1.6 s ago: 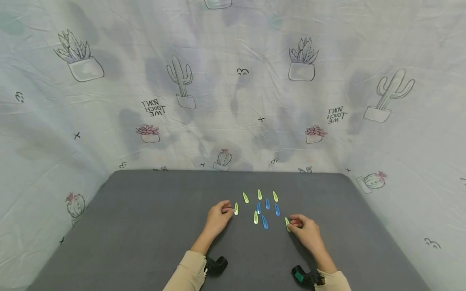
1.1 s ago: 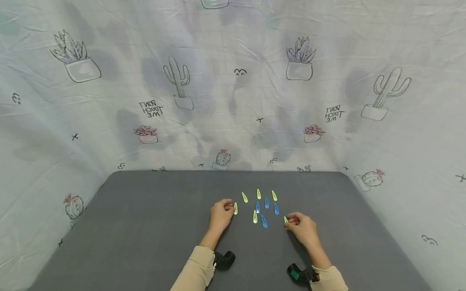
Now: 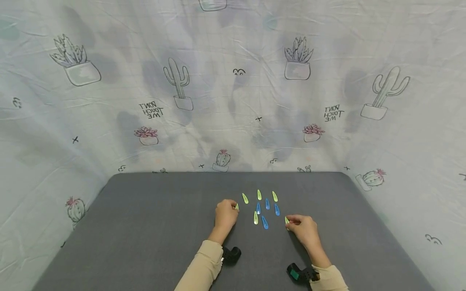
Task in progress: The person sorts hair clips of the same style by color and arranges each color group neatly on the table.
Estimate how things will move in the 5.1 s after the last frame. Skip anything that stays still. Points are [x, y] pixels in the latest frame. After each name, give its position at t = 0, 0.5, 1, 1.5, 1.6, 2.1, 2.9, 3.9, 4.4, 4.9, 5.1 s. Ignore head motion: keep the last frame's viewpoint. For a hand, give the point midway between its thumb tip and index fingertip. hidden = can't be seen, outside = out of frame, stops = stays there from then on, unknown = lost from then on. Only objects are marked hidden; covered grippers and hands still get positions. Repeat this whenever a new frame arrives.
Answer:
light green snap hair clip: [237, 209] [235, 209] [219, 204] [205, 205] stops
light green snap hair clip: [287, 222] [288, 223] [287, 223] [287, 224] [288, 223] [288, 223] [287, 222] [271, 213] [253, 207] [228, 203] [223, 202]
left hand: [236, 208] [233, 208] [216, 204] [202, 205] stops
right hand: [286, 223] [287, 224] [287, 223] [287, 223] [287, 224] [287, 223] [286, 221] [269, 212] [252, 206] [226, 202] [221, 201]

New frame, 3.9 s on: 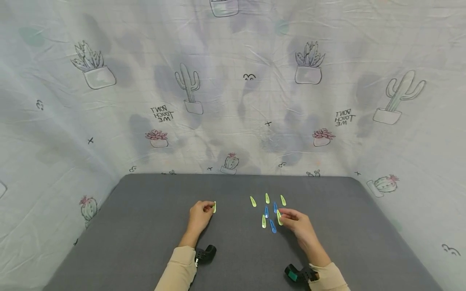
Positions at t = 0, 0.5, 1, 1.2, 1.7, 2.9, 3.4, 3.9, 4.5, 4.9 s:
light green snap hair clip: [280, 217] [262, 211] [236, 207] [231, 205] [223, 205] [218, 206] stops
right hand: [277, 216] [260, 210] [234, 205] [229, 204] [220, 205] [217, 205] [217, 205] [220, 206] [237, 205] [251, 202]

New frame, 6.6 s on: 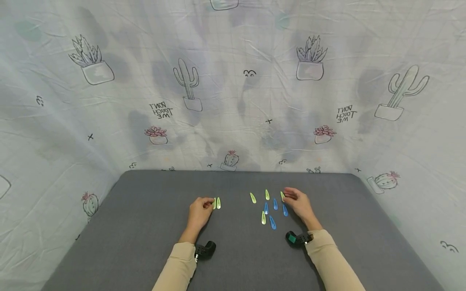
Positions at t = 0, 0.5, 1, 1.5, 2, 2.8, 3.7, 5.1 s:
light green snap hair clip: [282, 196] [283, 196] [283, 196] [283, 196] [285, 194] [283, 196] [269, 196] [229, 202]
right hand: [283, 194] [281, 195] [281, 195] [283, 196] [284, 194] [282, 195] [268, 195] [227, 200]

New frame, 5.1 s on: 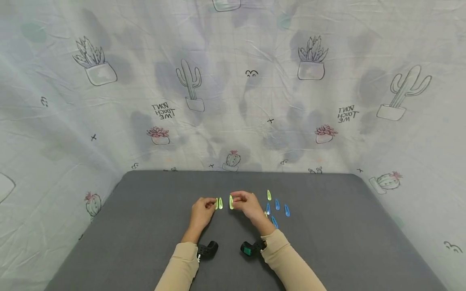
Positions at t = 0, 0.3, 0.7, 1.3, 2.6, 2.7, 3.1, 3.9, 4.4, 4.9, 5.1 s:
right hand: [229, 200] [225, 200] [222, 201] [222, 201] [225, 201] [225, 201] [231, 200] [255, 206] [266, 212] stops

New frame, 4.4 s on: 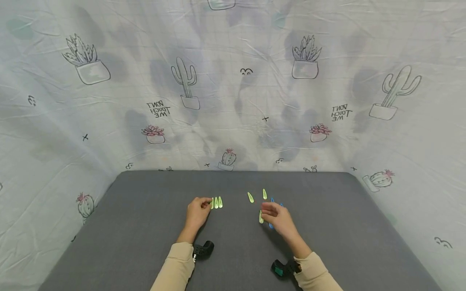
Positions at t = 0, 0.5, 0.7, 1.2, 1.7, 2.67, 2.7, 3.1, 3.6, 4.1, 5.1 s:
light green snap hair clip: [261, 217] [261, 217] [261, 217] [261, 217] [260, 215] [257, 210] [257, 210] [250, 208] [237, 207] [227, 202] [224, 201]
right hand: [260, 211] [260, 214] [260, 214] [258, 216] [259, 214] [255, 208] [255, 208] [248, 206] [235, 205] [225, 200] [223, 201]

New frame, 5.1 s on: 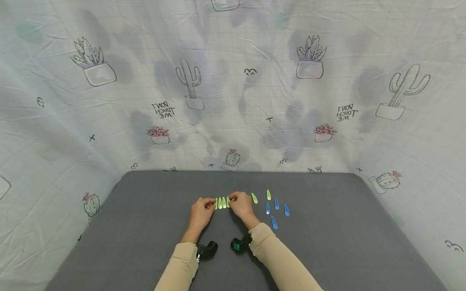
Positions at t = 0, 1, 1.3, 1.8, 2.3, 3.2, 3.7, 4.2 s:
right hand: [227, 202] [233, 200] [240, 198] [253, 196] [254, 197] [251, 197] [250, 197] [248, 196]

